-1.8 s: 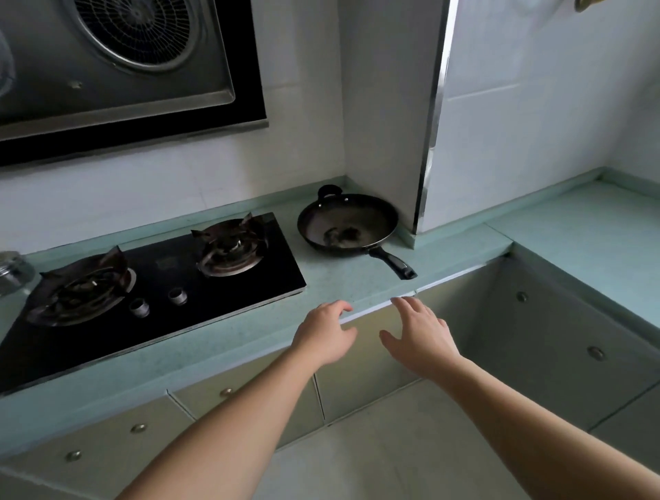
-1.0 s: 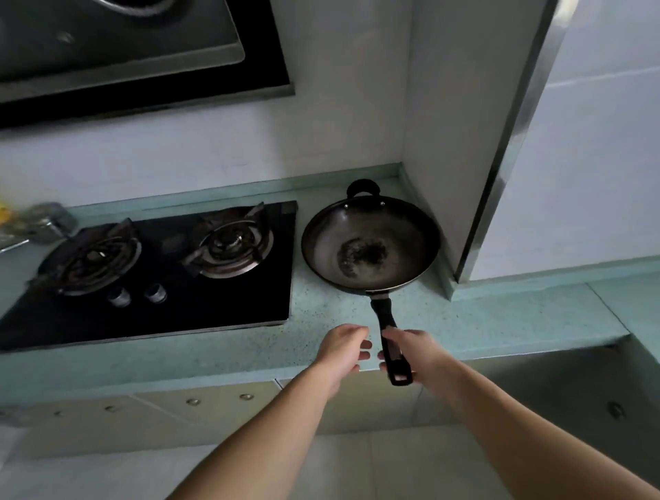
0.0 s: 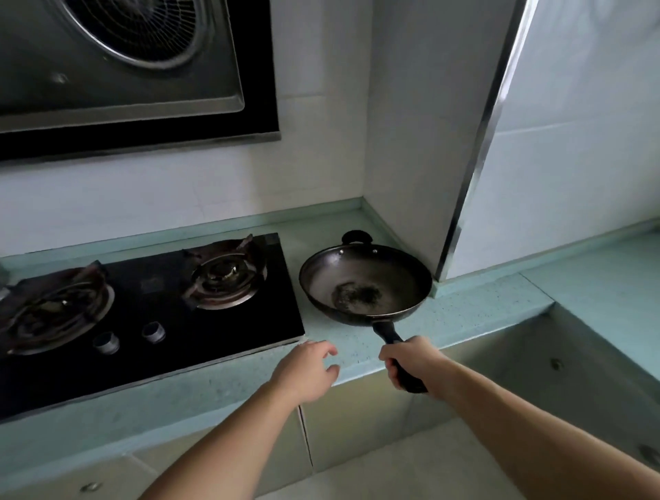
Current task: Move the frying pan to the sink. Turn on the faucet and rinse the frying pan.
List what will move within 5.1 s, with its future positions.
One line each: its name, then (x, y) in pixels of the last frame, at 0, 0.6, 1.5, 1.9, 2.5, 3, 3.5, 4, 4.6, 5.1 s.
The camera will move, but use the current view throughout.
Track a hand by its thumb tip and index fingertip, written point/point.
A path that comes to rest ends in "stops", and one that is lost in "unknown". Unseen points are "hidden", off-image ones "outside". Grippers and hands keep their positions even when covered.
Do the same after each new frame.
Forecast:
black frying pan: (365, 287) (483, 431) hidden hidden hidden outside outside outside outside outside
left hand: (338, 363)/(336, 350) outside/(390, 478) unknown
right hand: (384, 362)/(390, 362) outside unknown

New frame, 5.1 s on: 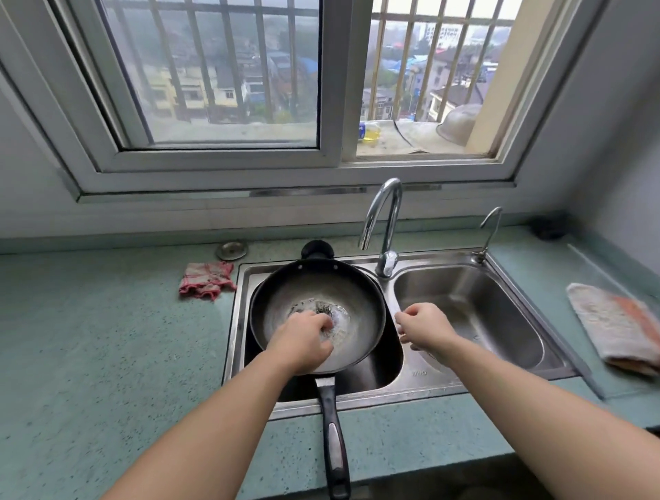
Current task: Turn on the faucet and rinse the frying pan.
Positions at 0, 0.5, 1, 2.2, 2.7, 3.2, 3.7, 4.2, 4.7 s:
black frying pan: (318, 312) (318, 312) (318, 312) (318, 312) (318, 312) (322, 312) (327, 306) (340, 298) (313, 282)
left hand: (328, 338)/(332, 324) (345, 304)/(343, 297) (350, 303)/(347, 296) (340, 322)/(339, 313) (304, 394)/(306, 379) (282, 436)/(283, 415) (338, 379)/(349, 394) (403, 392)/(398, 395) (385, 364)/(373, 369)
right hand: (399, 317)/(397, 328) (389, 270)/(388, 281) (385, 273)/(381, 277) (371, 305)/(373, 309) (337, 397)/(345, 411) (315, 442)/(329, 445) (340, 414)/(340, 416) (396, 446)/(398, 446) (372, 417)/(385, 412)

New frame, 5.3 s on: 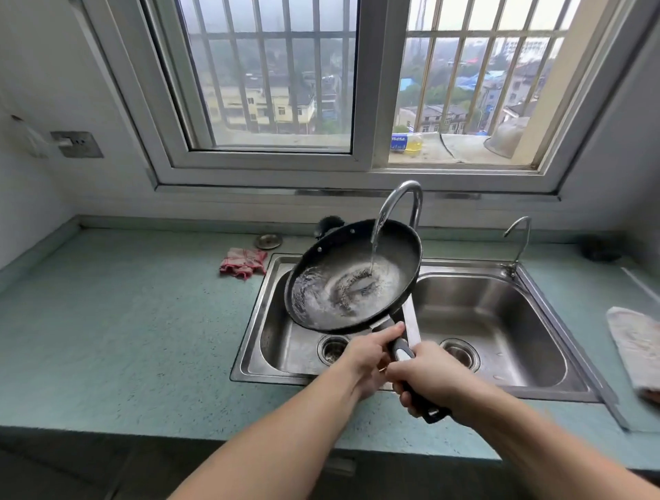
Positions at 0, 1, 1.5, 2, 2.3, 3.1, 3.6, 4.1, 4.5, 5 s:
black frying pan: (354, 276) (346, 288) (333, 262) (345, 302) (350, 268) (348, 307) (345, 271) (334, 294) (348, 301) (363, 272)
left hand: (404, 330)/(402, 346) (396, 328)/(392, 344) (391, 331)/(377, 338) (398, 338)/(394, 358) (418, 346)/(407, 355) (408, 352)/(406, 369) (413, 354)/(407, 356) (372, 327)/(360, 348) (404, 360)/(394, 371) (391, 356)/(398, 356)
right hand: (394, 378)/(395, 379) (386, 375)/(385, 374) (373, 376)/(387, 370) (387, 382)/(388, 381) (399, 399)/(403, 394) (405, 401)/(409, 401) (401, 405)/(413, 398) (357, 348)/(368, 346) (384, 407)/(384, 402) (383, 392)/(385, 387)

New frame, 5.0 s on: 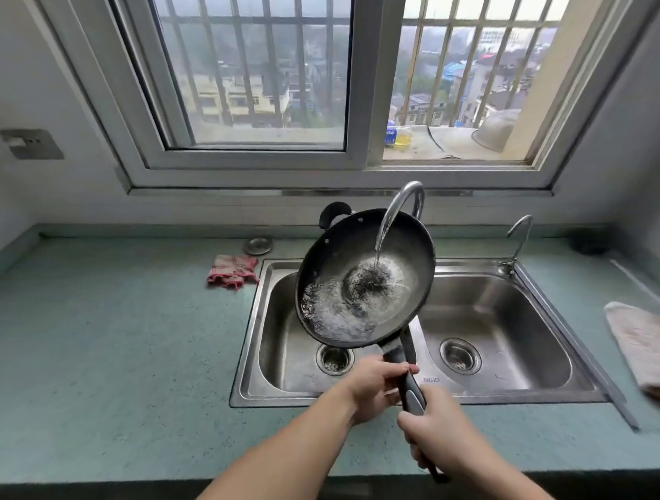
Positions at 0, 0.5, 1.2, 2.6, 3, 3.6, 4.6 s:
black frying pan: (365, 278) (332, 254) (349, 297) (350, 260) (341, 267) (366, 280) (360, 277)
left hand: (408, 374)/(417, 375) (384, 327)/(370, 335) (413, 348)/(409, 359) (405, 340)/(393, 337) (375, 335)/(360, 339) (384, 364)/(376, 371) (414, 363)/(418, 366)
right hand: (408, 420)/(409, 413) (361, 367)/(372, 361) (399, 385)/(396, 381) (413, 384)/(415, 379) (372, 370)/(385, 365) (418, 416)/(405, 393) (412, 404)/(409, 404)

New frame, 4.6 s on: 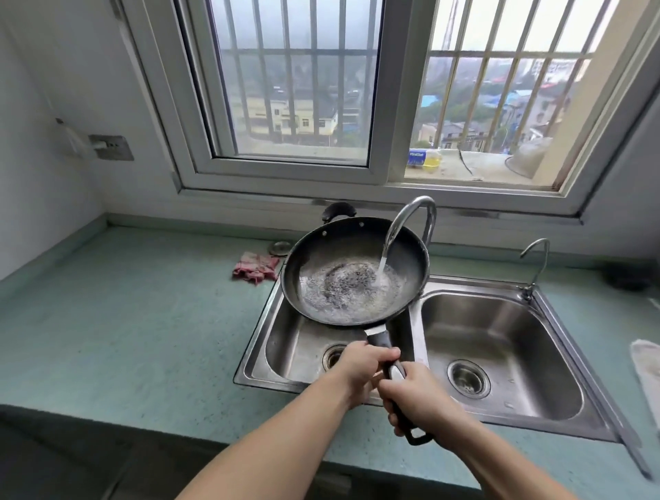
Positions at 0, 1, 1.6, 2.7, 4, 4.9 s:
black frying pan: (355, 272) (329, 295) (384, 316) (356, 288) (328, 295) (350, 299)
left hand: (399, 360)/(400, 360) (375, 362)/(375, 365) (431, 402)/(437, 416) (399, 370)/(398, 377) (377, 353)/(373, 358) (377, 372)/(376, 369)
right hand: (387, 392)/(383, 390) (359, 398)/(365, 403) (411, 452)/(418, 463) (377, 407)/(385, 415) (364, 385)/(371, 392) (363, 395)/(363, 394)

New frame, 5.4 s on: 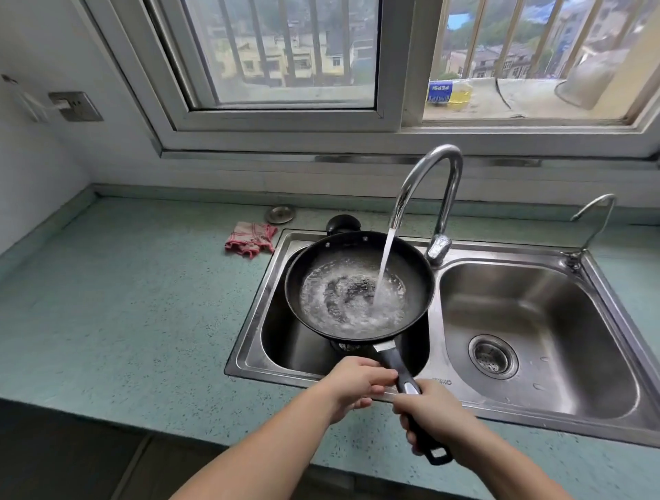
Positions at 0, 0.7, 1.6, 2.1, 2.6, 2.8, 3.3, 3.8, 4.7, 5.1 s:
black frying pan: (359, 288) (345, 290) (348, 289) (337, 291) (342, 287) (333, 292) (334, 283) (326, 287) (327, 290) (330, 283)
left hand: (399, 372)/(395, 372) (355, 363)/(354, 374) (365, 363)/(367, 373) (333, 355)/(336, 378) (344, 353)/(349, 379) (329, 358)/(329, 384) (321, 343)/(331, 366) (307, 354)/(317, 374) (313, 358)/(320, 366) (313, 345)/(328, 362)
right hand: (397, 411)/(400, 405) (340, 414)/(341, 410) (368, 406)/(377, 402) (324, 419)/(330, 413) (354, 409)/(359, 402) (316, 420)/(319, 414) (332, 387)/(338, 390) (299, 403)/(301, 402) (303, 409)/(308, 406) (329, 378)/(330, 389)

